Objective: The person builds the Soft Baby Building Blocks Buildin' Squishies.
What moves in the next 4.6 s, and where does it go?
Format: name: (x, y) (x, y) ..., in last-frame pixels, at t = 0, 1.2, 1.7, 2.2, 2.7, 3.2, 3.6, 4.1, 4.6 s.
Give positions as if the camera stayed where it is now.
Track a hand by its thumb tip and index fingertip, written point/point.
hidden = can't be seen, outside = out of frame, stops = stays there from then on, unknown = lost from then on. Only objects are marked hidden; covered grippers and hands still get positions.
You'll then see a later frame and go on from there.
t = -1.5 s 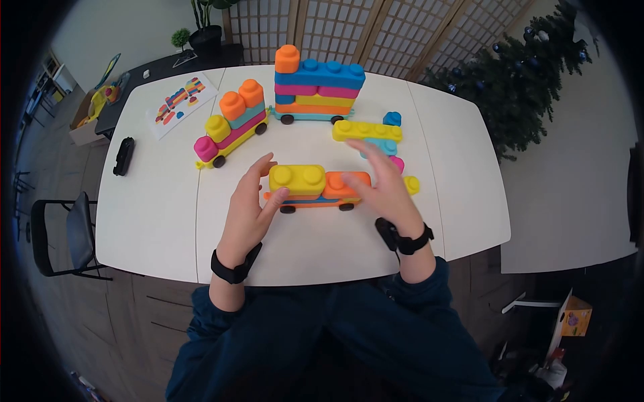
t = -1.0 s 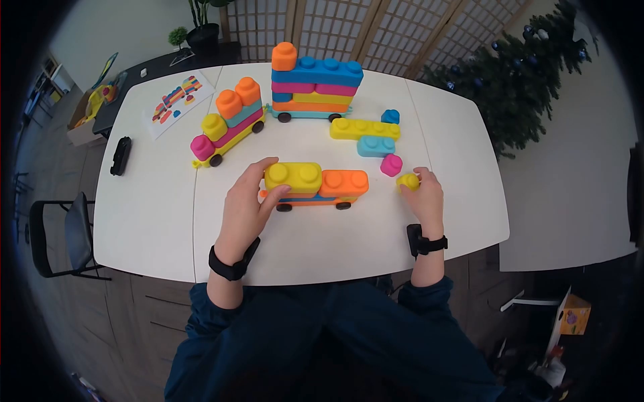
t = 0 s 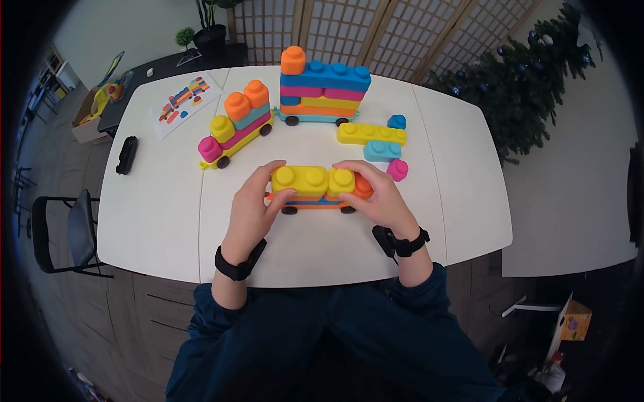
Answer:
small blue single-stud block: (396, 123) (396, 122) (392, 139) (364, 184) (360, 184) (358, 194) stops
long yellow four-stud block: (371, 135) (371, 135) (371, 135) (371, 135) (371, 135) (371, 135) (370, 135) (366, 131) (323, 174)
left hand: (294, 187)/(282, 161) (289, 189)/(278, 161) (291, 189)/(279, 161) (289, 188)/(278, 161) (287, 188)/(276, 160) (287, 188)/(275, 160) (289, 189)/(276, 161) (283, 185)/(265, 143) (280, 179)/(274, 146)
right hand: (341, 194)/(337, 165) (396, 117)/(402, 112) (396, 134)/(401, 123) (356, 188)/(360, 167) (358, 188)/(361, 163) (395, 134)/(396, 124) (396, 133)/(398, 126) (403, 131)/(408, 123) (364, 163)/(371, 151)

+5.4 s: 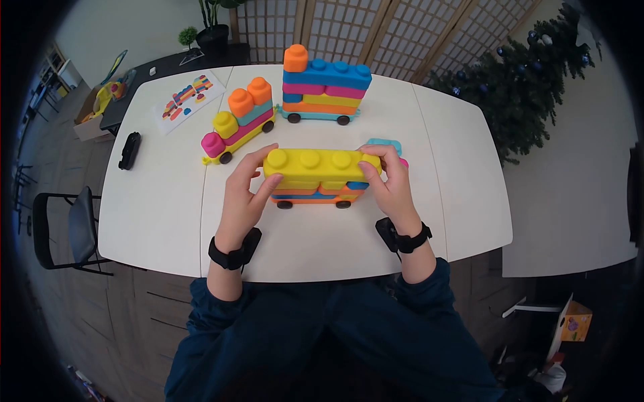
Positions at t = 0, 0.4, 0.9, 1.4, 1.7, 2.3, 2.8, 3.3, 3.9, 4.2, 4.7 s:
long yellow four-stud block: (322, 165) (319, 167) (325, 171) (325, 171) (325, 171) (325, 171) (325, 171) (325, 171) (325, 171) (325, 171) (337, 171)
light blue two-stud block: (384, 145) (384, 145) (384, 145) (382, 148) (385, 126) (328, 154) (327, 156) (327, 156) (327, 156) (327, 156) (339, 152)
small pink single-stud block: (404, 165) (404, 165) (404, 165) (404, 165) (404, 165) (404, 165) (399, 167) (397, 168) (377, 156) (376, 156) (386, 159)
right hand: (358, 162)/(363, 150) (359, 163)/(364, 151) (379, 150)/(376, 133) (391, 151)/(393, 141) (390, 131)/(397, 123) (337, 155)/(342, 139) (367, 153)/(366, 123) (395, 172)/(398, 153) (371, 168)/(368, 132) (365, 172)/(367, 130) (353, 196)/(352, 168)

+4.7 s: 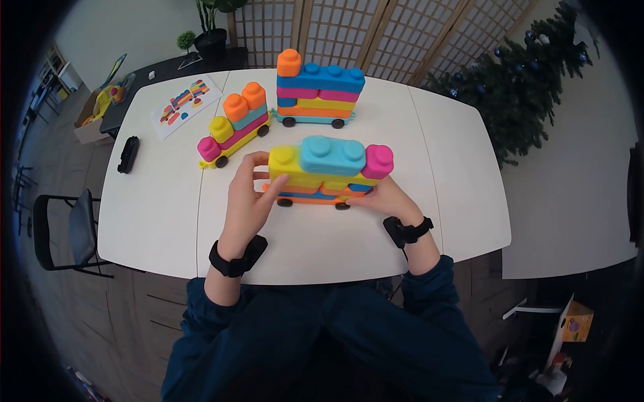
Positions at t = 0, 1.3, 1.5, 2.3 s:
small yellow single-stud block: (335, 186) (402, 143) stops
small blue single-stud block: (360, 188) (415, 160) stops
long yellow four-stud block: (327, 175) (402, 127) stops
light blue two-stud block: (332, 156) (413, 114) stops
small pink single-stud block: (378, 162) (437, 142) stops
orange-based toy wagon with stacked blocks: (316, 193) (384, 148) stops
left hand: (286, 174)/(272, 150) (235, 139)/(223, 104) (238, 145)/(226, 109) (97, 241)/(97, 238)
right hand: (347, 199)/(347, 171) (397, 168)/(410, 159) (397, 167)/(410, 158) (477, 244)/(471, 246)

